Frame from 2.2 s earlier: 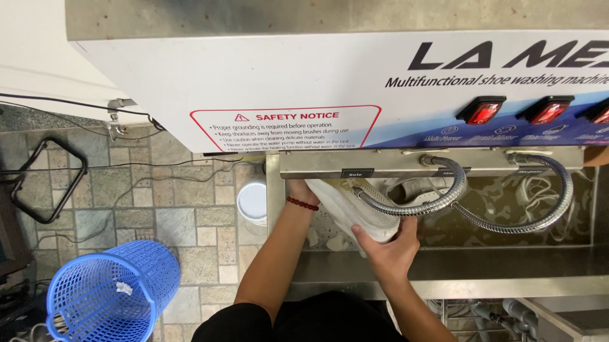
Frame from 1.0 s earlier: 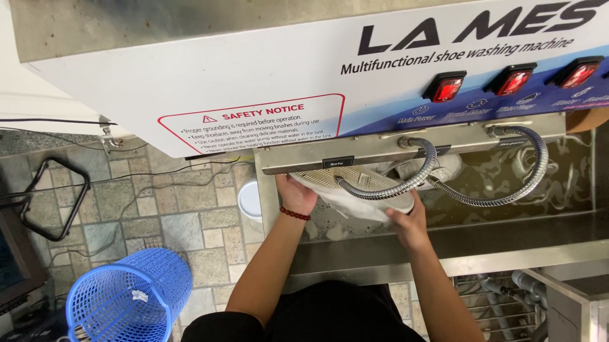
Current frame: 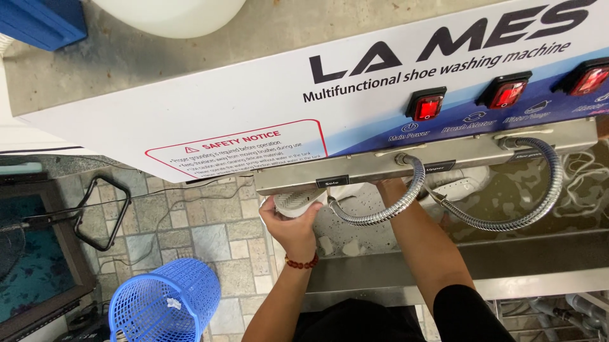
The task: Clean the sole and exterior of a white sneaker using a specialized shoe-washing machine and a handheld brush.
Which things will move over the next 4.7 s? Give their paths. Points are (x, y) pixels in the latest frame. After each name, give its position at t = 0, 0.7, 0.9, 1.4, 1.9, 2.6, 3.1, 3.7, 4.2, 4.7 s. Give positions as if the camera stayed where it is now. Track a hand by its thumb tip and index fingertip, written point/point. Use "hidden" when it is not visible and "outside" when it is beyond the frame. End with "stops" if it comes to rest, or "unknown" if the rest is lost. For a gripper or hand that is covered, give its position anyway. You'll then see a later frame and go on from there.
white sneaker: (303, 199) (318, 205) (319, 215) (337, 218) (335, 208) (333, 194) (340, 200) (349, 207) (411, 228) (475, 212)
left hand: (320, 204)/(279, 194) (333, 212)/(311, 211) (343, 242)/(311, 239) (350, 249)/(317, 231) (357, 174)/(349, 175) (357, 185)/(330, 181) (333, 185)/(325, 198) (328, 224)/(312, 197) (362, 230)/(366, 198) (408, 192)/(407, 192)
right hand: (383, 135)/(368, 137) (370, 138)/(352, 137) (363, 141)/(344, 139) (372, 161)/(352, 157) (376, 148)/(362, 135) (398, 173)/(383, 161) (384, 154)/(371, 145) (398, 183)/(384, 175) (468, 241)/(466, 220) (544, 212)/(538, 203)

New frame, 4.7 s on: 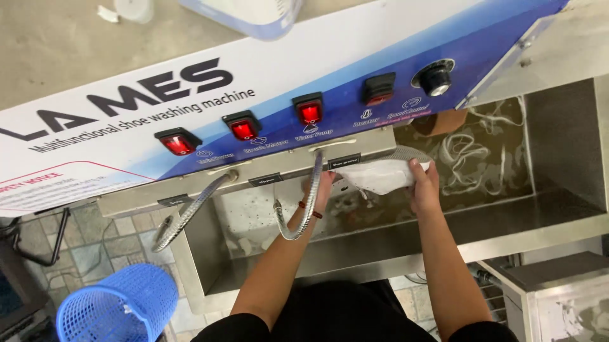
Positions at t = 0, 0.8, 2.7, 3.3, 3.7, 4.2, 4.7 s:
white sneaker: (379, 173) (410, 149) (294, 247) (283, 273) (274, 282) stops
green-handled pick tool: hidden hidden hidden (320, 266) (311, 274) (299, 269) (304, 281)
left hand: (329, 168)/(330, 168) (351, 151)/(350, 148) (256, 268)/(248, 242) (258, 278)/(253, 252) (251, 284)/(250, 257) (248, 277)/(251, 254) (245, 281)/(250, 258)
right hand: (415, 159)/(415, 154) (442, 126)/(438, 128) unknown

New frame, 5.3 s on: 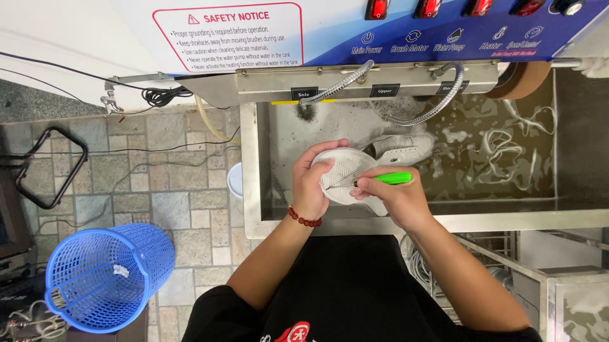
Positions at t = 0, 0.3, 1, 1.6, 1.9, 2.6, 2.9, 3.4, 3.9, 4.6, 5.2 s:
white sneaker: (347, 176) (345, 176) (347, 169) (344, 173) (344, 177) (350, 188) (353, 189) (352, 183) (352, 189) (358, 176) (360, 161)
green-handled pick tool: (375, 181) (370, 177) (378, 188) (365, 193) (350, 193) (352, 191) (360, 188) (365, 191) (349, 187) (360, 182) (379, 178)
left hand: (329, 161)/(339, 144) (328, 162)/(338, 145) (319, 158)/(329, 138) (322, 160)/(332, 141) (328, 160)/(338, 143) (326, 161)/(340, 148) (330, 164)/(344, 150) (328, 161)/(342, 146) (334, 163)/(349, 149) (335, 156)/(348, 141) (321, 147)/(327, 129)
right hand: (363, 183)/(360, 180) (364, 176)/(359, 174) (376, 183)/(367, 181) (362, 201)/(363, 186) (357, 200)/(358, 187) (349, 196)/(346, 189) (351, 193)/(348, 189) (353, 197)/(349, 190) (355, 196)/(352, 190) (353, 189)/(351, 193) (380, 181)/(375, 186)

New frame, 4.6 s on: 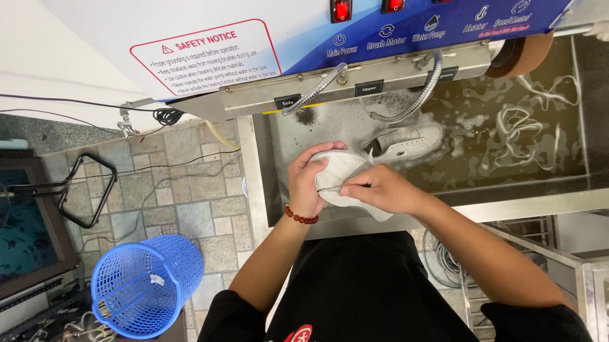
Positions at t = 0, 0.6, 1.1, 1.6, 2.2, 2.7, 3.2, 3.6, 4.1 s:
white sneaker: (347, 181) (350, 165) (338, 164) (346, 163) (359, 161) (359, 160) (338, 141) (346, 144) (344, 146)
green-handled pick tool: (350, 186) (372, 180) (411, 175) (429, 162) outside outside hidden hidden hidden
left hand: (323, 163)/(334, 147) (309, 155)/(314, 136) (292, 161)/(293, 144) (295, 169)/(295, 152) (307, 163)/(307, 145) (306, 166)/(305, 150) (274, 130)/(288, 120) (277, 114)/(294, 100) (284, 112)/(297, 104)
right hand: (345, 194)/(344, 197) (374, 182)/(370, 188) (406, 179)/(407, 173) (429, 166)/(433, 162) outside outside (361, 163)/(376, 129) (349, 158)/(370, 138) (342, 164)/(370, 142)

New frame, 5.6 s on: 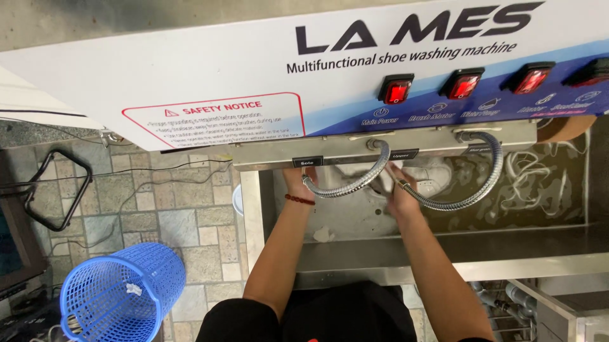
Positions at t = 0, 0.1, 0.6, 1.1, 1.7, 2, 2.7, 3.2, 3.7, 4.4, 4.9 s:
white sneaker: (350, 179) (349, 173) (357, 199) (356, 191) (422, 180) (456, 170) (487, 170) (498, 174) (473, 174) (469, 182) (473, 189)
flexible metal hose: (480, 195) (480, 195) (480, 195) (480, 195) (480, 195) (480, 195) (480, 195) (480, 195) (480, 195) (498, 191) (587, 182)
left hand: (285, 147)/(293, 138) (285, 149)/(297, 136) (323, 164)/(322, 163) (345, 182)/(336, 170) (363, 149)/(383, 146) (374, 137)/(391, 130) (396, 139)/(415, 132) (414, 146)/(430, 140) (376, 151)/(383, 152) (489, 197)/(469, 203) (561, 177)/(533, 187)
right hand: (389, 165)/(384, 162) (379, 171)/(375, 163) (364, 228)/(371, 221) (358, 229)/(381, 191) (453, 213)/(470, 176) (479, 186)/(516, 155) (510, 178)/(544, 152) (523, 194)/(565, 154) (519, 180)/(528, 156) (502, 192)/(512, 169) (494, 204)/(502, 178)

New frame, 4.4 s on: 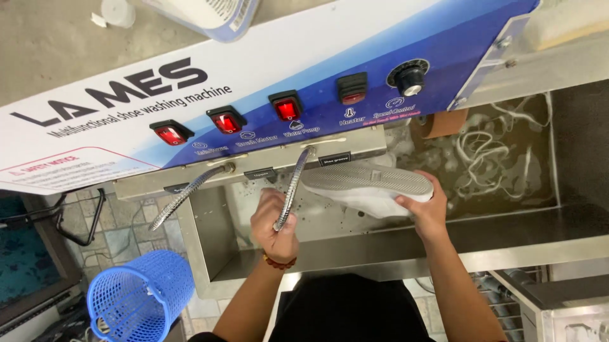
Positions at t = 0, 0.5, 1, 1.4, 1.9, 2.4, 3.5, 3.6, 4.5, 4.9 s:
white sneaker: (369, 186) (371, 194) (369, 188) (385, 166) (399, 166) (401, 158) stops
flexible metal hose: (285, 215) (311, 212) (304, 218) (305, 229) stops
left hand: (303, 216)/(295, 221) (336, 199)/(340, 205) (306, 221)/(298, 197) (295, 152)/(319, 141) (312, 144)/(329, 138) (321, 146)/(333, 140) (303, 153)/(330, 137) (303, 151)/(328, 137) (328, 161)/(327, 158) (332, 161)/(331, 159)
right hand: (397, 196)/(415, 170) (389, 209)/(404, 180) (398, 199)/(413, 171) (408, 172)/(425, 144) (413, 180)/(437, 146) (425, 159)/(433, 139) (423, 166)/(429, 136) (421, 162)/(425, 131) (422, 146)/(419, 128) (429, 152)/(424, 132)

